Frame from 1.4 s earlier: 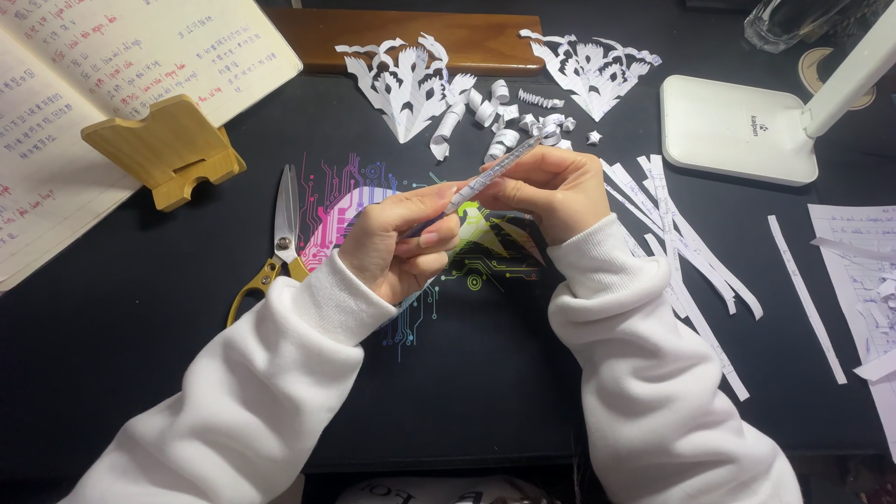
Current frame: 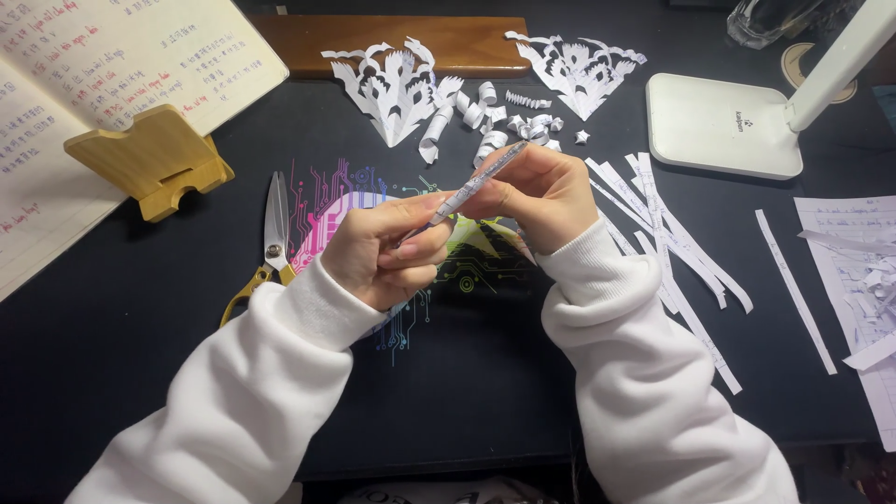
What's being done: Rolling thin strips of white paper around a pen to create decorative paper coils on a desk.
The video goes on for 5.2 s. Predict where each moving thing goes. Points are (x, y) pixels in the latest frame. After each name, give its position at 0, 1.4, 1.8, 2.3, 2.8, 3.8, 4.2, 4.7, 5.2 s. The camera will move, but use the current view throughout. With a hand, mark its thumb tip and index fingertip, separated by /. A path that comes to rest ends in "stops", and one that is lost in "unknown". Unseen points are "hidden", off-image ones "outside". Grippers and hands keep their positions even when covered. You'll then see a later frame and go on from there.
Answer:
clear pen with blue grip: (465, 192) (441, 153) (444, 159) (465, 178) (475, 192) (514, 209) (507, 218) (501, 227) (506, 234)
white paper strip: (466, 192) (439, 153) (438, 159) (462, 181) hidden hidden hidden hidden hidden
left hand: (439, 202)/(481, 199) (404, 185)/(435, 146) (402, 207)/(445, 153) (453, 200)/(443, 164) (469, 217)/(451, 223) (503, 254)/(486, 217) (480, 217)/(498, 256) (480, 228)/(502, 252) (481, 226)/(502, 259)
right hand: (468, 185)/(476, 175) (492, 146)/(487, 149) (467, 162)/(451, 169) (478, 143)/(465, 172) (526, 131)/(504, 170) (542, 128)/(567, 186) (536, 122)/(571, 180) (553, 121)/(582, 180) (569, 130)/(595, 182)

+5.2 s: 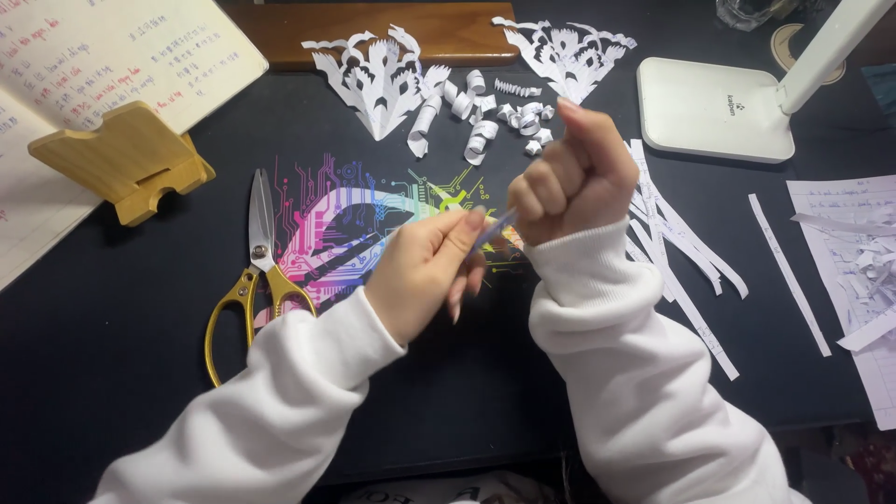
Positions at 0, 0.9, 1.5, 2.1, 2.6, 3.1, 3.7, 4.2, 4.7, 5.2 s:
clear pen with blue grip: (504, 221) (505, 232) (469, 190) (383, 137) (386, 135) (399, 141) (385, 133) (435, 152) (460, 158) (482, 190)
white paper strip: hidden hidden hidden hidden hidden (660, 207) (694, 159) (456, 173) (475, 171) (467, 182)
left hand: (478, 213)/(500, 247) (492, 239)/(488, 263) (452, 203)/(455, 229) (375, 165)/(388, 177) (378, 166)/(392, 176) (388, 167)/(398, 179) (375, 145)/(408, 156) (396, 149)/(436, 173) (434, 178)/(444, 184) (465, 198)/(469, 193)
right hand: (568, 112)/(594, 166) (555, 118)/(587, 168) (657, 55)/(669, 129) outside/(543, 29) outside (631, 186)/(665, 180) (697, 119)/(688, 115) (452, 173)/(453, 183) (470, 166)/(462, 169) (464, 166)/(459, 147)

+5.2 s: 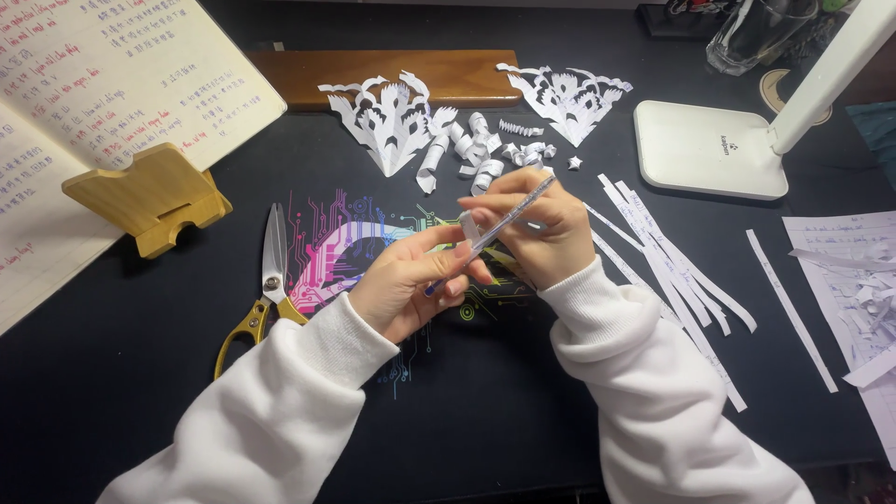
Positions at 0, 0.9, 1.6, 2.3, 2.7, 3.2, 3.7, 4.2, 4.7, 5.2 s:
clear pen with blue grip: (490, 235) (471, 211) (460, 212) (465, 219) (458, 224) (446, 201) (467, 223) (457, 220) (468, 221) (479, 235)
white paper strip: (476, 228) (456, 188) (505, 228) (483, 199) (462, 163) (452, 198) (467, 223) (470, 211) (474, 217) (486, 225)
left hand: (474, 245)/(477, 237) (446, 229)/(444, 227) (436, 221)/(445, 221) (448, 228)/(476, 228) (442, 237)/(453, 217) (415, 212)/(438, 214) (449, 238)/(481, 220) (423, 246)/(462, 210) (441, 231)/(469, 217) (457, 251)/(491, 216)
right hand: (473, 214)/(469, 197) (460, 239)/(466, 226) (469, 227)/(476, 211) (476, 206)/(484, 177) (457, 234)/(466, 185) (473, 215)/(468, 208) (470, 216)/(470, 215) (459, 230)/(482, 165) (485, 208)/(494, 194) (486, 204)/(494, 196)

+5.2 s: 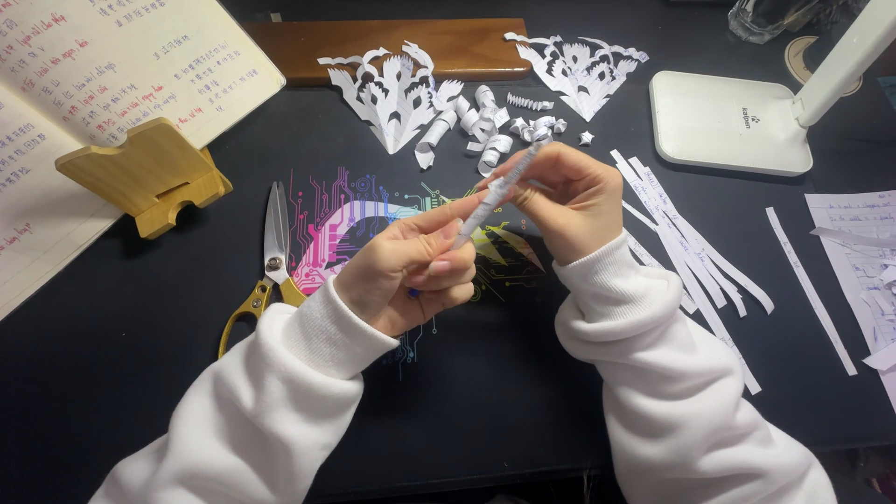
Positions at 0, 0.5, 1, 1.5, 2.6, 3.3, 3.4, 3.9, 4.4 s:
clear pen with blue grip: (483, 210) (469, 200) (475, 189) (481, 189) (536, 234) (544, 249) (541, 245) (529, 255) (521, 254)
white paper strip: (490, 200) (485, 192) (480, 185) (486, 176) hidden hidden hidden hidden hidden
left hand: (460, 227)/(495, 191) (434, 220)/(477, 182) (434, 216)/(478, 174) (457, 207)/(475, 216) (490, 230)/(507, 272) (511, 249)/(518, 298) (517, 241)/(528, 288) (508, 259)/(518, 292) (500, 253)/(504, 291)
right hand: (491, 178)/(499, 170) (482, 192)/(484, 170) (485, 174)/(482, 187) (514, 155)/(492, 155) (553, 147)/(577, 219) (576, 147)/(604, 202) (580, 144)/(607, 202) (550, 150)/(582, 208) (545, 150)/(581, 206)

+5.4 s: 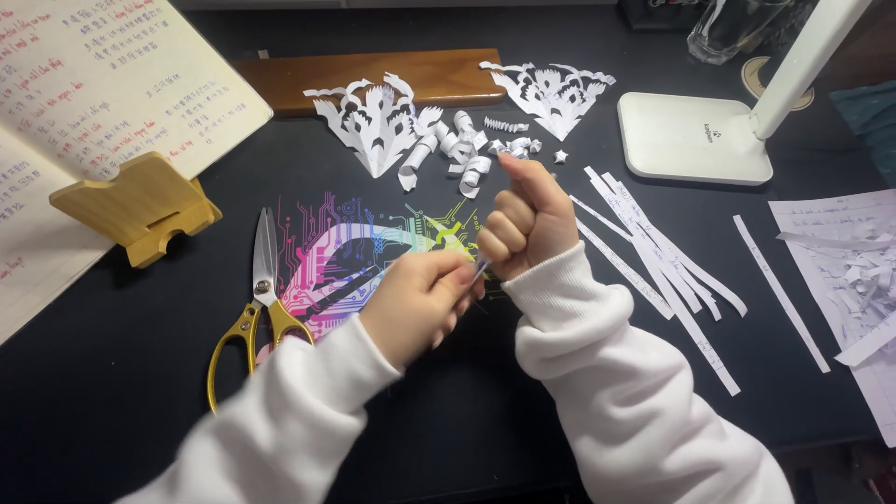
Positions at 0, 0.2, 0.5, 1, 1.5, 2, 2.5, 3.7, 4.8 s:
clear pen with blue grip: (490, 260) (485, 246) (493, 263) (492, 266) (488, 269) (483, 263) (464, 233) (370, 171) (409, 187)
white paper strip: hidden hidden hidden hidden hidden hidden (531, 185) (440, 178) (440, 178)
left hand: (470, 267)/(479, 295) (468, 254)/(473, 250) (479, 273)/(482, 296) (472, 254)/(485, 289) (473, 262)/(485, 296) (466, 249)/(471, 297) (434, 233)/(445, 274) (352, 180)/(372, 216) (404, 204)/(434, 241)
right hand: (509, 157)/(539, 209) (519, 155)/(547, 214) (509, 161)/(549, 213) (523, 160)/(560, 218) (527, 159)/(562, 222) (513, 165)/(547, 219) (603, 124)/(611, 176) (596, 500)/(559, 466) (688, 199)/(685, 191)

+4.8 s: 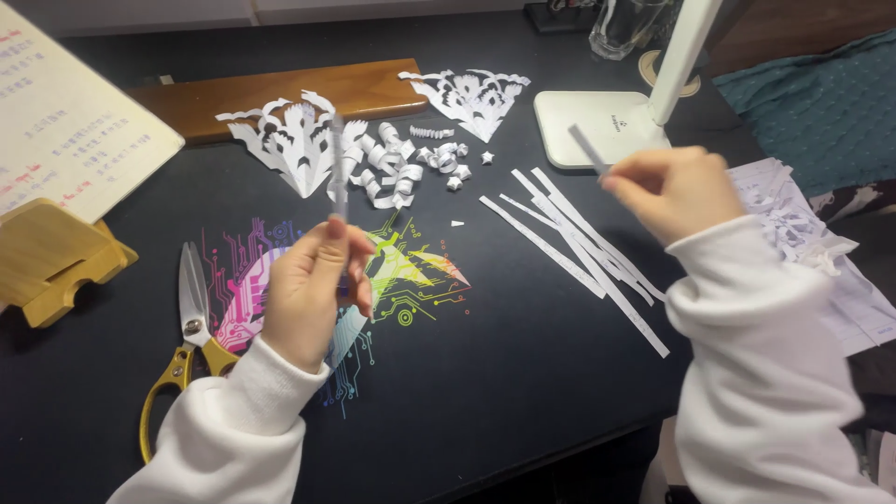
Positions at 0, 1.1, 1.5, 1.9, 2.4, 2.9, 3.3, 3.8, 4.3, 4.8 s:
clear pen with blue grip: (340, 203) (412, 251) (408, 234) (389, 228) (387, 221) (402, 230) (389, 233) (392, 227) (407, 236) (383, 245)
white paper strip: (599, 165) (445, 228) (386, 219) (407, 181) (421, 211) (385, 213) (404, 183) (413, 226) (413, 228) (431, 246)
left hand: (337, 221)/(374, 253) (386, 257)/(398, 254) (381, 249)/(388, 244) (371, 247)/(378, 241) (359, 236)/(370, 231) (373, 245)/(388, 228) (369, 257)/(384, 233) (362, 243)/(383, 243) (377, 256)/(412, 233) (364, 250)/(389, 226)
right hand: (604, 184)/(601, 177) (418, 223)/(411, 220) (476, 164)/(474, 135) (427, 208)/(395, 232) (429, 206)/(405, 239) (463, 172)/(431, 185) (398, 234)/(396, 220) (405, 234)/(401, 234) (408, 230)/(407, 234) (437, 205)/(416, 203)

